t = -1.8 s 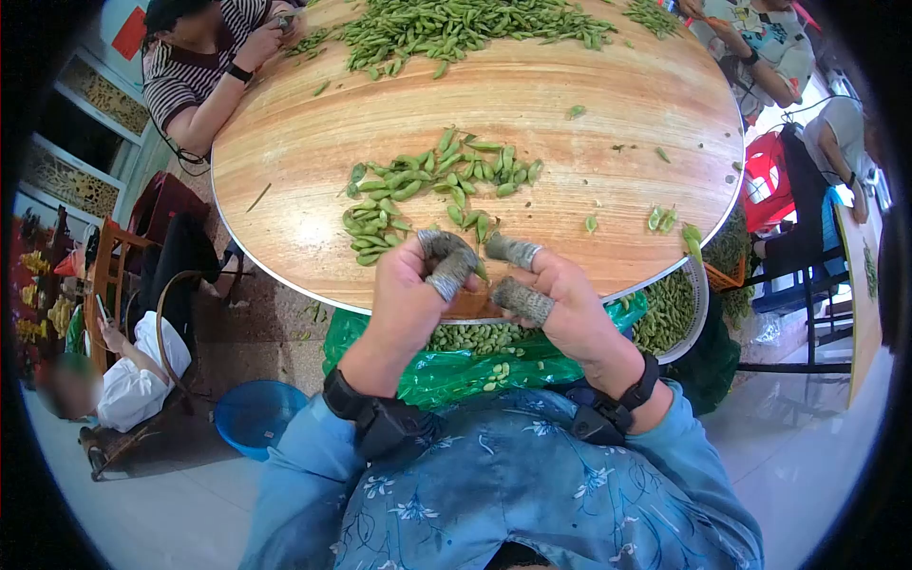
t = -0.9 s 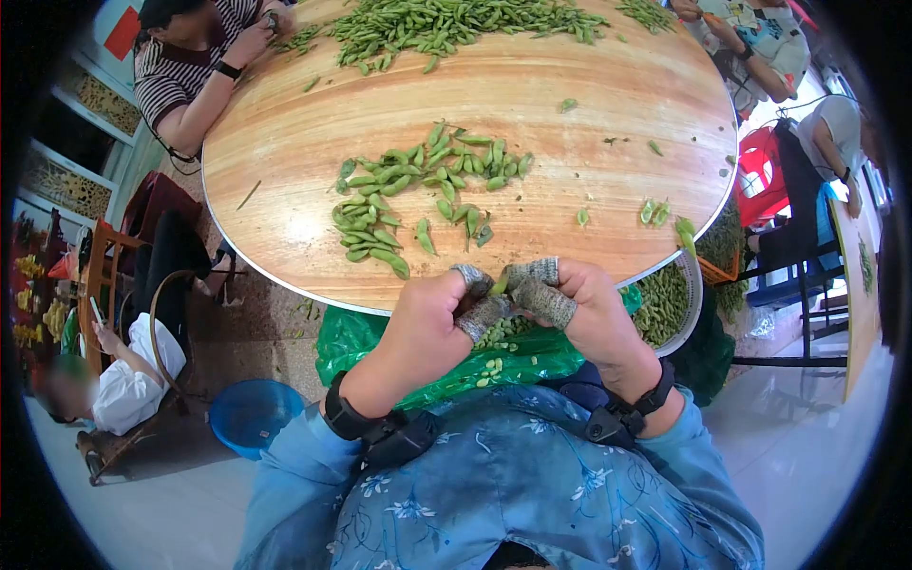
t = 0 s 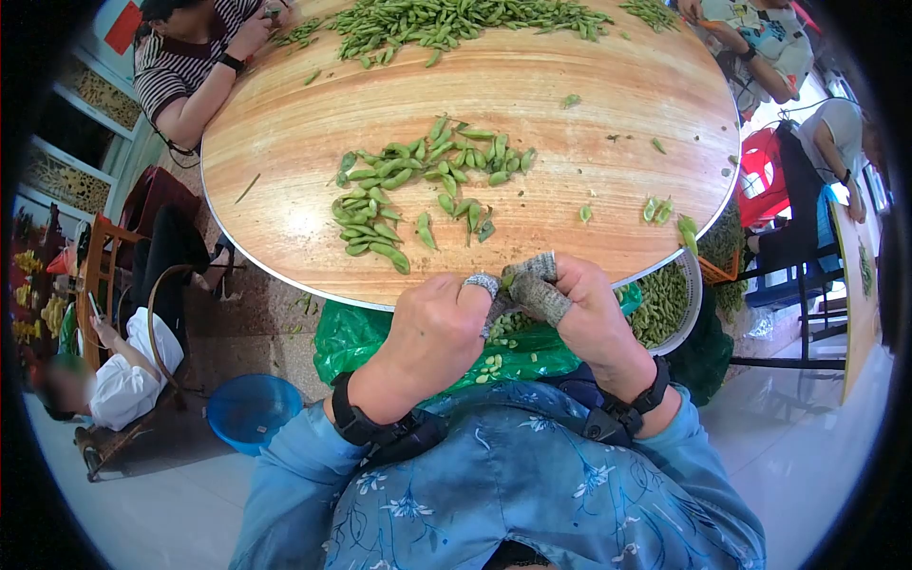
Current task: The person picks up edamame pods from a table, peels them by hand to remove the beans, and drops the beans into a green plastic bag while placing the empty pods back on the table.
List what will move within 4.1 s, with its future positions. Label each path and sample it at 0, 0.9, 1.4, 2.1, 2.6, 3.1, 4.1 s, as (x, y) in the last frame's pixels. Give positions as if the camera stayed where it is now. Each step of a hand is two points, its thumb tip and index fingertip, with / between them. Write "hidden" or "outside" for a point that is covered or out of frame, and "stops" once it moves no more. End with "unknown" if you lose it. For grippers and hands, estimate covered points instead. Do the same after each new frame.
curved green edamame pod: (395, 256) (395, 256) (395, 256) (440, 248) (484, 267) (485, 264) (496, 280)
left hand: (470, 313)/(482, 295) (490, 299)/(493, 304) (477, 351)/(495, 331) (431, 260)/(431, 263) (470, 282)/(465, 281) (473, 282)/(468, 277) (478, 291)/(480, 295)
right hand: (519, 288)/(513, 286) (516, 309)/(508, 301) (654, 312)/(643, 293) (522, 285)/(510, 271) (500, 281)/(488, 278) (493, 278)/(488, 273) (502, 292)/(496, 286)

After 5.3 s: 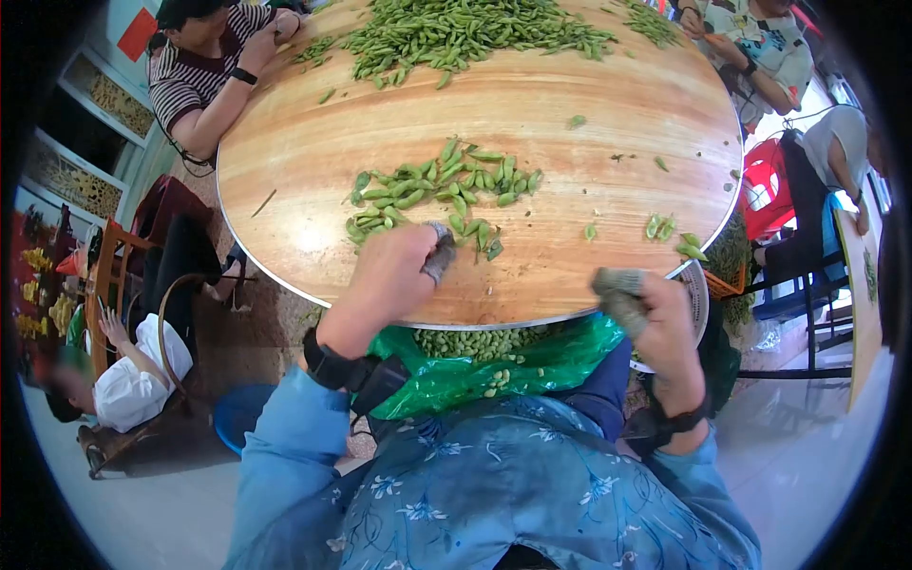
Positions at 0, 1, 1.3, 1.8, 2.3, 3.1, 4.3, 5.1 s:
green edamame pod: hidden (506, 298) (511, 301) (509, 305) (504, 298) (497, 299) (496, 312) (583, 297)
left hand: (433, 252)/(437, 237) (479, 325)/(482, 305) (476, 332)/(483, 306) (467, 336)/(478, 322) (493, 316)/(495, 315) (501, 309)/(501, 311) (492, 323)/(489, 304) (488, 344)/(505, 321)
right hand: (605, 299)/(601, 279) (536, 306)/(520, 299) (532, 304)/(516, 301) (523, 302)/(514, 304) (523, 303)/(509, 291) (515, 319)/(509, 300) (514, 313)/(514, 310) (597, 294)/(598, 284)

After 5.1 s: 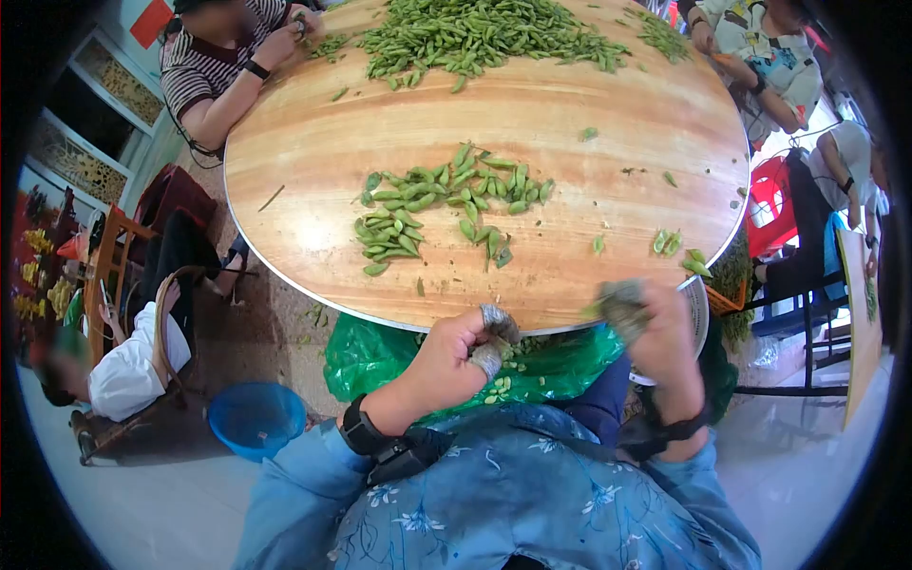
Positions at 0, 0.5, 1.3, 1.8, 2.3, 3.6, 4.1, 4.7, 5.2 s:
green edamame pod: (593, 309) (512, 326) (523, 319) hidden hidden hidden hidden hidden hidden
short green edamame pod: (467, 229) (467, 229) (467, 229) (467, 229) hidden (505, 302) (501, 300) (503, 299) (497, 310)
left hand: (496, 352)/(514, 330) (496, 313)/(507, 293) (491, 342)/(491, 331) (507, 387)/(514, 372) (460, 229)/(457, 222) (491, 309)/(485, 293) (489, 308)/(482, 295) (482, 321)/(494, 290) (484, 300)/(491, 309)
right hand: (606, 306)/(607, 296) (540, 342)/(534, 307) (539, 319)/(536, 312) (733, 287)/(737, 271) (639, 375)/(646, 339) (519, 313)/(508, 302) (512, 307)/(507, 302) (518, 300)/(511, 297) (516, 314)/(511, 305)

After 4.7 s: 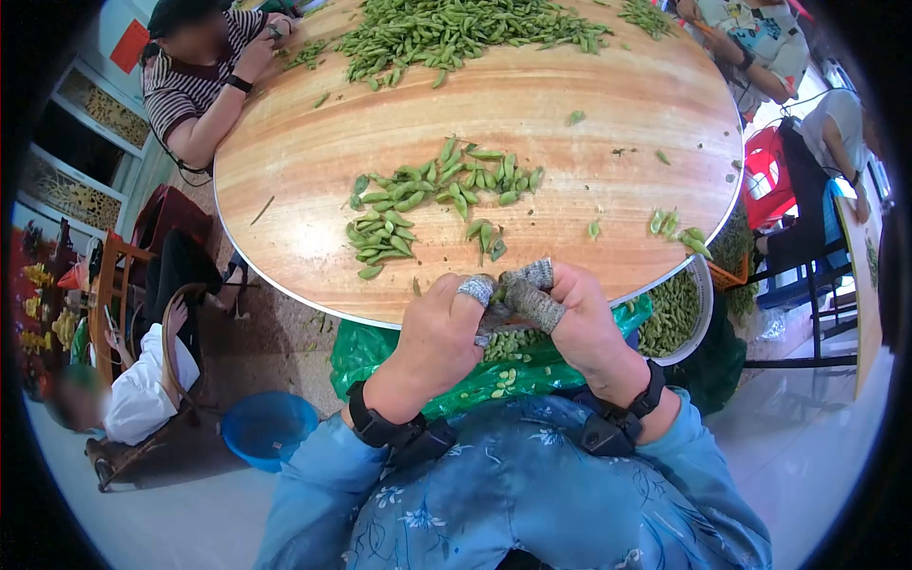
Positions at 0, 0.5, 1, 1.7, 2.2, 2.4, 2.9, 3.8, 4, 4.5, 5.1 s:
short green edamame pod: (500, 292) (494, 304) (498, 316) (491, 309) (486, 305) (506, 297) hidden hidden hidden hidden hidden
small green edamame pod: (475, 228) (475, 228) (475, 228) (475, 228) (475, 228) (475, 228) (472, 231) hidden hidden (511, 297) (518, 299)
left hand: (479, 317)/(487, 285) (479, 296)/(486, 305) (487, 305)/(492, 319) (480, 319)/(483, 308) (484, 312)/(487, 291) (478, 307)/(482, 286) (472, 246)/(471, 227) (475, 267)/(482, 264) (485, 274)/(501, 306) (507, 322)/(501, 300) (490, 324)/(495, 313)
right hand: (513, 294)/(506, 291) (512, 308)/(506, 299) (514, 318)/(507, 308) (518, 319)/(510, 307) (502, 322)/(509, 310) (526, 297)/(523, 287) (704, 262)/(709, 243) (540, 289)/(530, 272) (549, 300)/(529, 282) (538, 304)/(523, 297) (531, 309)/(524, 305)

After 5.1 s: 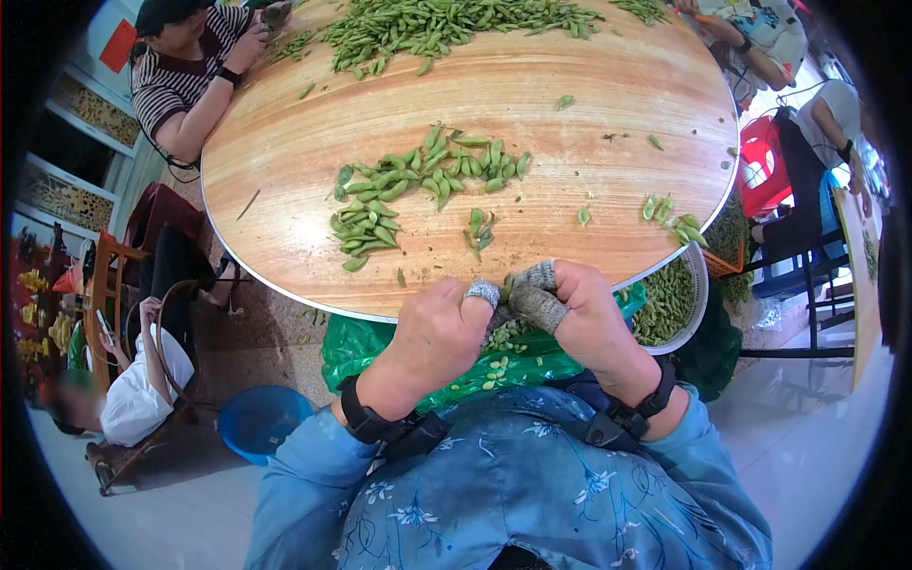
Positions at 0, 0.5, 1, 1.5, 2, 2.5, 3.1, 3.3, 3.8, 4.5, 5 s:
plump green edamame pod: (393, 190) (393, 190) (393, 190) (393, 190) (393, 190) (393, 190) (393, 190) (393, 190) (393, 190) (393, 190) (440, 223)
left hand: (476, 316)/(481, 303) (483, 295)/(487, 304) (487, 304)/(480, 312) (482, 300)/(481, 295) (486, 315)/(489, 295) (479, 309)/(475, 293) (470, 293)/(476, 280) (471, 290)/(476, 276) (482, 306)/(480, 284) (444, 250)/(457, 226) (378, 190)/(376, 179)
right hand: (518, 299)/(511, 296) (508, 305)/(502, 299) (507, 307)/(502, 290) (509, 302)/(503, 297) (510, 320)/(515, 309) (506, 305)/(502, 301) (513, 298)/(509, 295) (514, 293)/(508, 288) (512, 305)/(507, 290) (735, 271)/(739, 253) (608, 267)/(601, 244)

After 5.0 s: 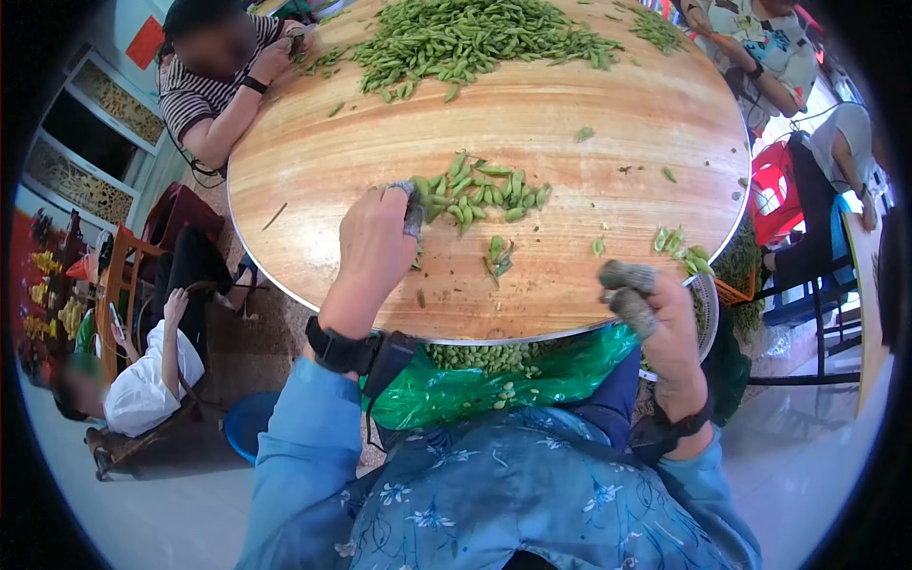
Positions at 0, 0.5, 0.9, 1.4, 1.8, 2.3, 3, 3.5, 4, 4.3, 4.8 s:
plump green edamame pod: (463, 249) (508, 284) (519, 285) (532, 299) (532, 301) (525, 305) (514, 299) (507, 304) (504, 311) (509, 298) (501, 298)
left hand: (405, 214)/(404, 203) (500, 305)/(503, 291) (510, 318)/(506, 302) (509, 330)/(503, 315) (493, 334)/(503, 321) (513, 332)/(513, 329) (512, 328)/(491, 315) (492, 305)/(500, 319) (493, 320)/(503, 315) (502, 312)/(501, 301) (495, 306)/(503, 301)
right hand: (617, 296)/(612, 274) (524, 289)/(513, 261) (575, 298)/(552, 294) (558, 306)/(541, 304) (547, 311)/(536, 307) (547, 313)/(532, 305) (534, 314)/(517, 308) (518, 318)/(516, 304) (521, 319)/(523, 314) stops

